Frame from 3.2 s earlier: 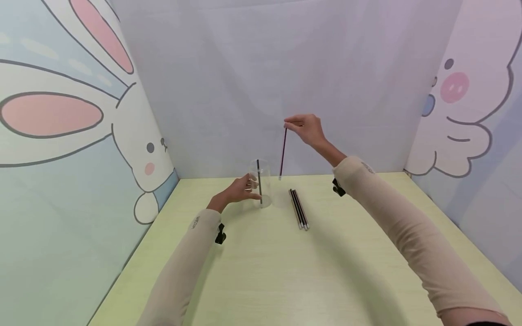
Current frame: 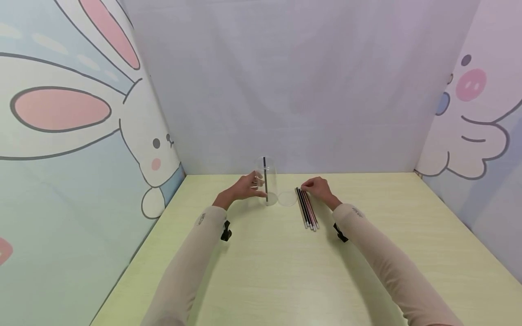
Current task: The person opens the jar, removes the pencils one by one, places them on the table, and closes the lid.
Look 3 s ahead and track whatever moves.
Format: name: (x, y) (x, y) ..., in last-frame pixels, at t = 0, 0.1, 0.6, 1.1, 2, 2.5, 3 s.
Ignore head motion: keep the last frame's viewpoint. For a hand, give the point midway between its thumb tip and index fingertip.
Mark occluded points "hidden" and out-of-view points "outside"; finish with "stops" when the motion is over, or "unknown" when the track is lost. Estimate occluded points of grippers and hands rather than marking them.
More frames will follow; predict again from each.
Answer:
right hand: (303, 188) (303, 188) (303, 190) (303, 189) (297, 178) (290, 167) (278, 156)

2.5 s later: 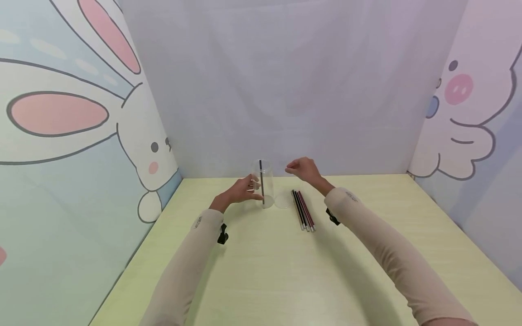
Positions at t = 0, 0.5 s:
right hand: (287, 169) (276, 159)

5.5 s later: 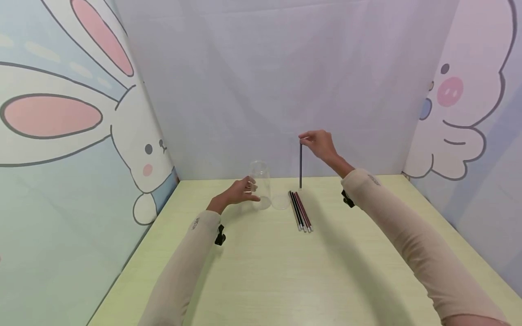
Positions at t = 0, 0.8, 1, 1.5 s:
dark blue pencil: (301, 165) (307, 190) (308, 192) (307, 195)
right hand: (301, 138) (306, 165) (306, 166) (308, 170)

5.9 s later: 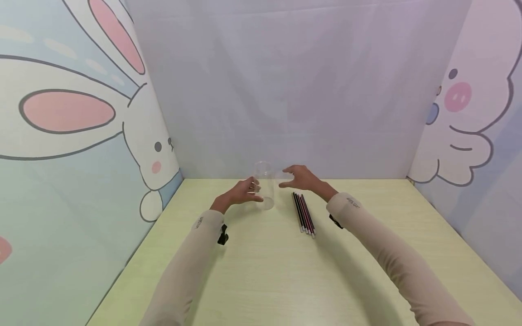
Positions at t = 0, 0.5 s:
clear plastic jar lid: (285, 177) (282, 158)
right hand: (282, 179) (278, 159)

